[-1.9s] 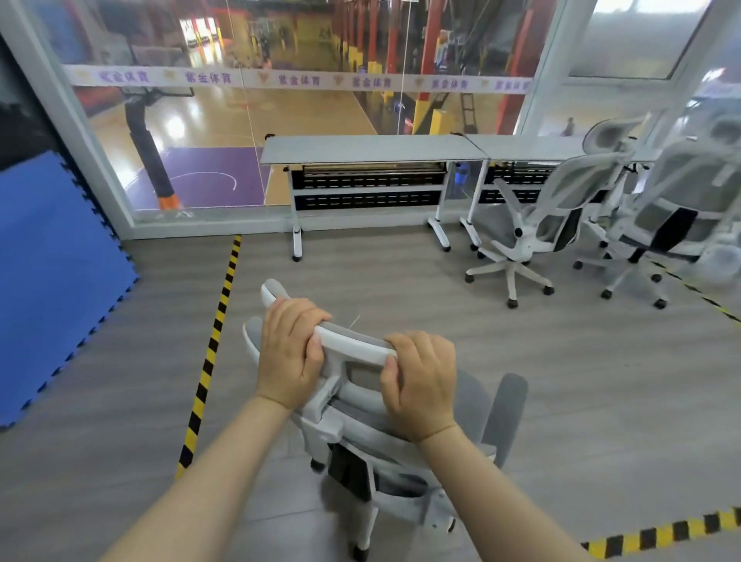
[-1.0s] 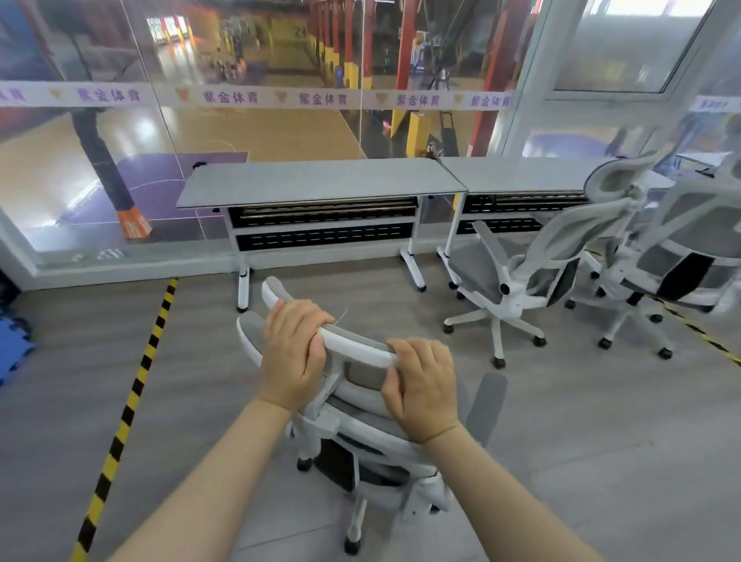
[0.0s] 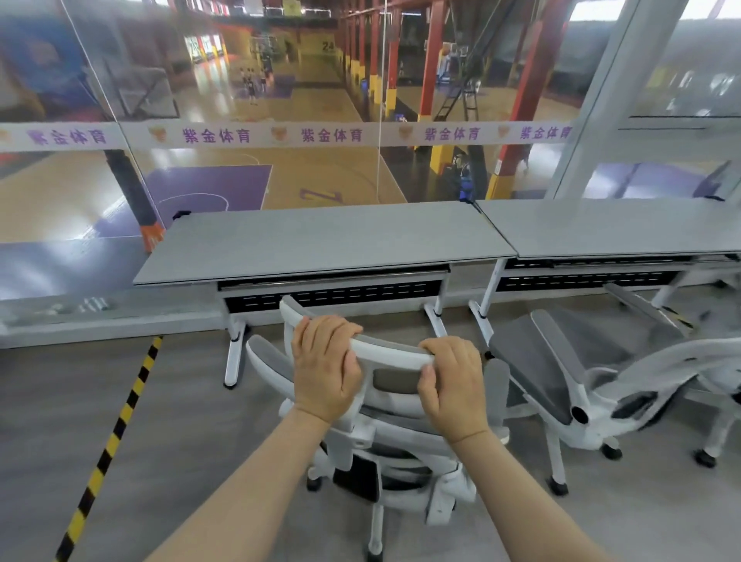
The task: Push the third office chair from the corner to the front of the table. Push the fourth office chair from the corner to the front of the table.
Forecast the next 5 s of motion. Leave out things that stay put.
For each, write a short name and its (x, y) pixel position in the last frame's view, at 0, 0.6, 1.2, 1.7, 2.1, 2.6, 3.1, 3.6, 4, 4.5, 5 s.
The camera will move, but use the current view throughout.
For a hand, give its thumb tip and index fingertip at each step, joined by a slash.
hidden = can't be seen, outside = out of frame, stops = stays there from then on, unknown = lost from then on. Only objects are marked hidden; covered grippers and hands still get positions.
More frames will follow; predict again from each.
white office chair with grey mesh: (382, 429) (398, 355) outside stops
left hand: (347, 344)/(356, 333) (362, 277)/(368, 263) (275, 370)/(273, 347) outside unknown
right hand: (428, 359)/(421, 350) (426, 290)/(418, 278) (318, 333)/(305, 323) outside unknown

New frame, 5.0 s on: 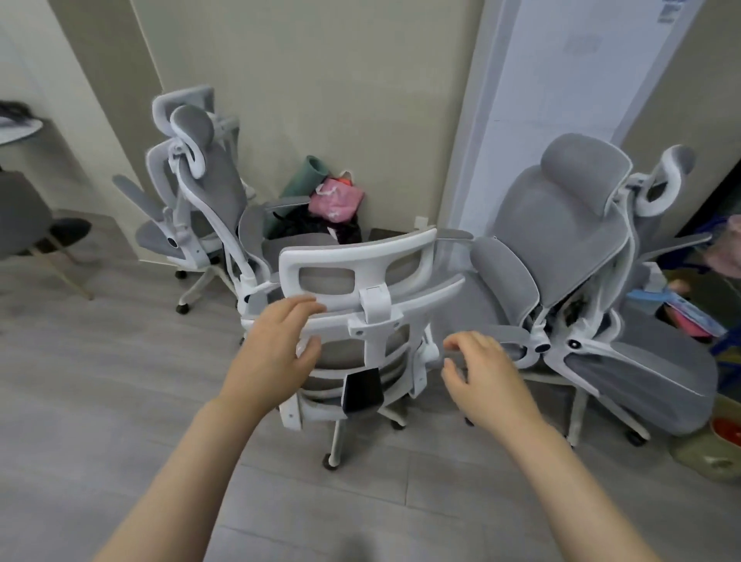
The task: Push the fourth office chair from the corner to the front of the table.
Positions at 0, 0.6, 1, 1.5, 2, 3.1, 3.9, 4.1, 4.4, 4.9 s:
white office chair with grey mesh: (357, 342) (356, 354) (356, 372) (315, 439) outside hidden hidden hidden hidden hidden
left hand: (313, 338)/(321, 312) (314, 237)/(321, 254) (305, 259)/(311, 286) (216, 396)/(236, 416) outside unknown
right hand: (448, 360)/(444, 350) (399, 226)/(405, 245) (397, 238)/(397, 258) (348, 317)/(347, 337) (168, 534)/(183, 548) unknown

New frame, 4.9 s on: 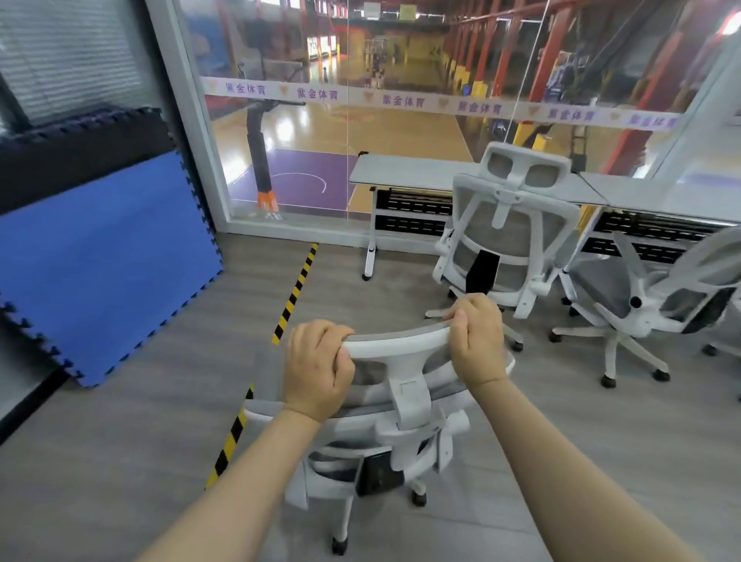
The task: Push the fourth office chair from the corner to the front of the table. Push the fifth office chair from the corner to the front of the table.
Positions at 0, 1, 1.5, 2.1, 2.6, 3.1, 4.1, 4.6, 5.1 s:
white office chair with grey mesh: (376, 435) (371, 253) (375, 221) (370, 203) (379, 195) (379, 195) hidden hidden hidden
left hand: (341, 343)/(350, 340) (362, 177)/(365, 171) (362, 152)/(363, 150) (364, 138)/(367, 137) (378, 150)/(384, 143) (455, 201)/(466, 207) outside unknown
right hand: (464, 311)/(451, 324) (419, 160)/(412, 170) (412, 139)/(405, 147) (407, 131)/(403, 134) (404, 156)/(409, 151) (473, 220)/(484, 218) outside unknown

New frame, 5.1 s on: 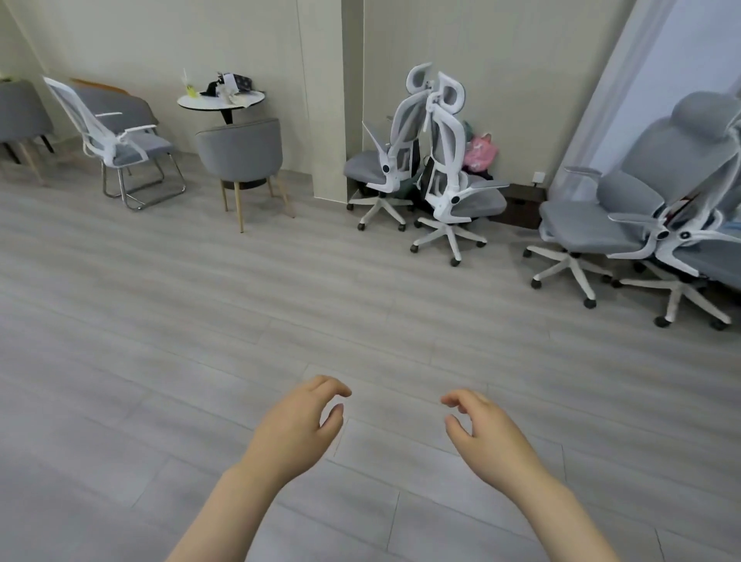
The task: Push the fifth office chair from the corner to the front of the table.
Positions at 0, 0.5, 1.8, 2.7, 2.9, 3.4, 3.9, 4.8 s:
white office chair with grey mesh: (455, 180) (455, 180) (455, 180) (450, 183) (446, 187) (447, 191) (455, 211) (471, 278)
left hand: (340, 402)/(353, 392) (338, 230)/(346, 227) (400, 115)/(403, 115) (437, 68)/(441, 67) (444, 70)/(448, 75) (446, 72)/(449, 79) (459, 80)/(463, 89) (520, 121)/(519, 133)
right hand: (448, 413)/(439, 399) (403, 244)/(401, 240) (429, 117)/(428, 116) (453, 76)/(453, 79) (453, 77)/(454, 82) (455, 79)/(454, 86) (458, 92)/(454, 99) (483, 130)/(479, 144)

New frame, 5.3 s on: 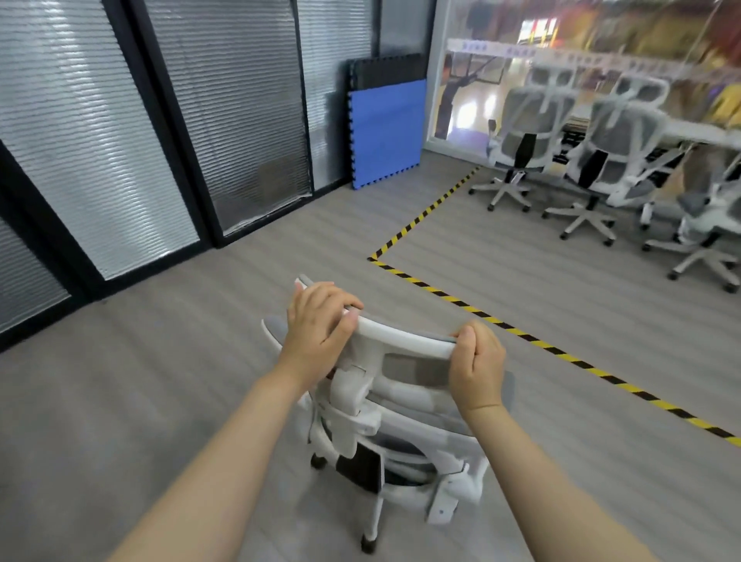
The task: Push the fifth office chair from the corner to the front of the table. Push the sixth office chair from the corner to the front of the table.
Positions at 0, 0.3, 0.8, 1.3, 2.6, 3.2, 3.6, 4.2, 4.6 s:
white office chair with grey mesh: (388, 423) (404, 306) (446, 211) (458, 159) (499, 99) (501, 87) (503, 83) (520, 97) hidden
left hand: (348, 308)/(357, 314) (386, 228)/(396, 234) (427, 158)/(435, 165) (449, 123)/(457, 128) (495, 76)/(496, 82) (503, 70)/(505, 77) (518, 80)/(520, 82) (552, 119)/(558, 125) (558, 156)/(561, 165)
right hand: (471, 328)/(461, 349) (480, 250)/(468, 266) (490, 175)/(484, 190) (499, 133)/(494, 143) (519, 84)/(516, 94) (527, 78)/(522, 87) (523, 88)/(529, 84) (549, 132)/(560, 134) (534, 169)/(542, 175)

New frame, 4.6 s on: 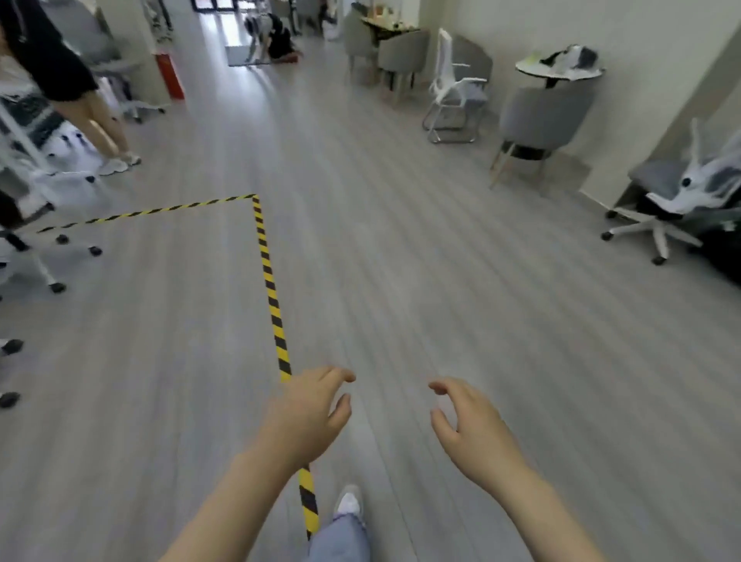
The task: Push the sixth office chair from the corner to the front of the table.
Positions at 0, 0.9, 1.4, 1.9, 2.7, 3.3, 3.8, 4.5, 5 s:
white office chair with grey mesh: (689, 185) (689, 185) (689, 185) (689, 185) (689, 185) (689, 185) outside outside outside
left hand: (353, 388)/(355, 377) (628, 232)/(631, 233) outside outside outside outside outside outside outside
right hand: (433, 406)/(428, 381) (731, 293)/(732, 290) outside outside outside outside outside outside outside

